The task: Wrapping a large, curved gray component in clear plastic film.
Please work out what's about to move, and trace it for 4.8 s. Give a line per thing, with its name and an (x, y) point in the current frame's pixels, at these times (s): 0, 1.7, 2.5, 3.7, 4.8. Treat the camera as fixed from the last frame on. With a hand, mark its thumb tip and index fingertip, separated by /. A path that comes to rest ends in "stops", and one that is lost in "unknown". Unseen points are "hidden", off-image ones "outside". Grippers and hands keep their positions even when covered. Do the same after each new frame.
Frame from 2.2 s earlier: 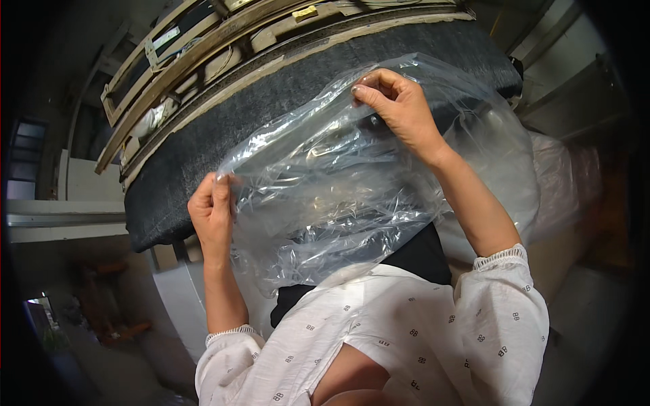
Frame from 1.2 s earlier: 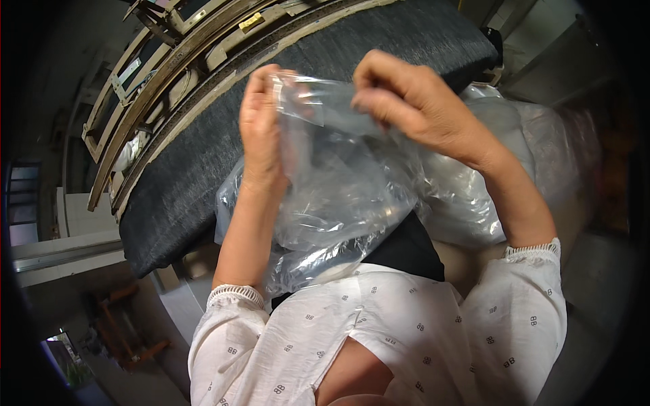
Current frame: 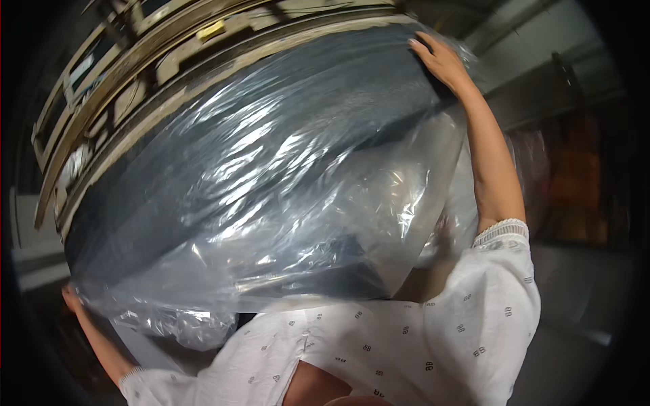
large clear plastic bag: (289, 183) (207, 273) (296, 152) (276, 183) (248, 196)
left hand: (65, 283)/(67, 284) (70, 235)/(71, 232) (69, 239)/(71, 238) (72, 267)/(71, 268) (73, 266)/(71, 266)
right hand: (413, 51)/(419, 41) (606, 138)/(610, 130) (520, 99)/(537, 91) (344, 1)/outside (371, 34)/(378, 37)

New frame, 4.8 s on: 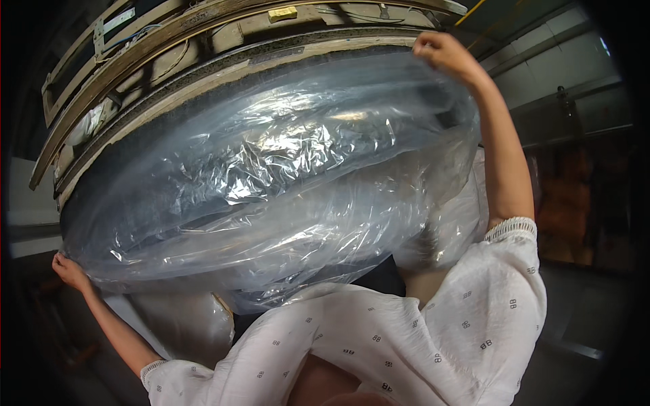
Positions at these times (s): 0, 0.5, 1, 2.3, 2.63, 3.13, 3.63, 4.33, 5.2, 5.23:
large clear plastic bag: (284, 183) (279, 194) (257, 188) (239, 186) (272, 179) (278, 191) (353, 184) (335, 162) (273, 202) (268, 200)
left hand: (57, 254)/(55, 255) (56, 307)/(55, 301) (53, 210)/(57, 208) (52, 189)/(63, 184) (38, 241)/(40, 240) (89, 160)/(88, 147) (185, 130)/(183, 127) (142, 184)/(139, 181) (92, 279)/(90, 269) (84, 268)/(83, 259)
right hand: (414, 51)/(418, 55) (389, 58)/(392, 56) (460, 20)/(460, 16) (449, 28)/(448, 27) (494, 76)/(481, 74) (419, 208)/(428, 198) (441, 169)/(437, 167) (427, 52)/(428, 50) (373, 31)/(372, 31) (380, 24)/(378, 25)

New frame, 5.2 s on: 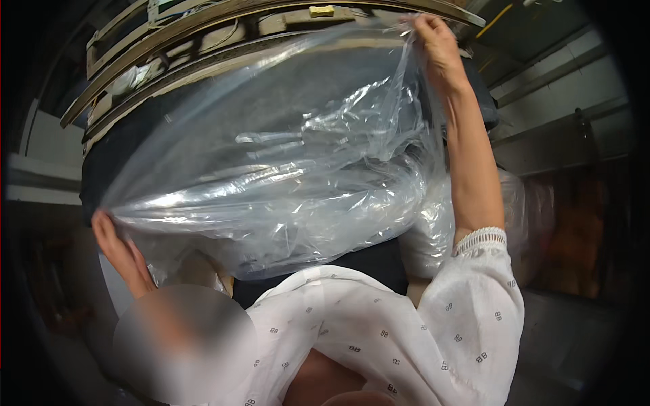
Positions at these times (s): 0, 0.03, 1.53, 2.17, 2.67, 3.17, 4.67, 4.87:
large clear plastic bag: (295, 162) (291, 159) (266, 143) (310, 198) (314, 211) (365, 189) (240, 192) (248, 186)
left hand: (100, 217)/(101, 209) (95, 206)/(96, 198) (109, 113)/(112, 117) (293, 124)/(300, 90) (340, 261)/(356, 256) (94, 154)/(93, 145) (83, 143)/(85, 140) (80, 143)/(80, 142)
right hand: (400, 29)/(399, 29) (406, 23)/(405, 24) (406, 33)/(414, 41) (397, 139)/(374, 131) (382, 142)/(366, 148) (601, 190)/(598, 171) (317, 249)/(311, 227) (324, 214)/(320, 196)

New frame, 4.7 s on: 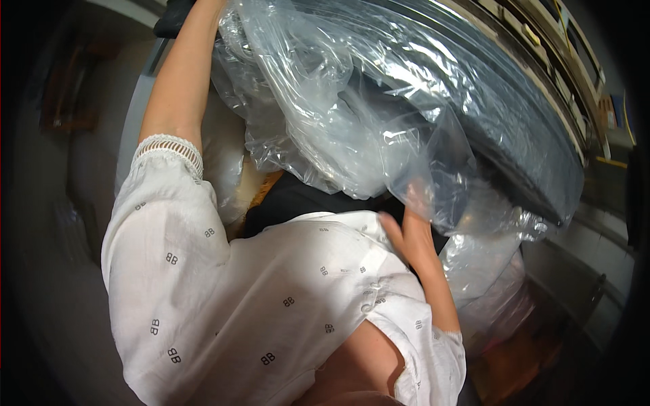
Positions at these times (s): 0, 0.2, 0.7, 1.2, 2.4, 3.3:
large clear plastic bag: (376, 112) (382, 112) (440, 127) (516, 223) (444, 144) (428, 138)
left hand: outside outside outside outside (151, 4)/(148, 3) (97, 33)/(101, 28)
right hand: (397, 213)/(406, 190) (424, 188)/(431, 170) (472, 238)/(492, 229) (590, 328)/(594, 326) (571, 169)/(571, 173) (556, 142)/(558, 145)

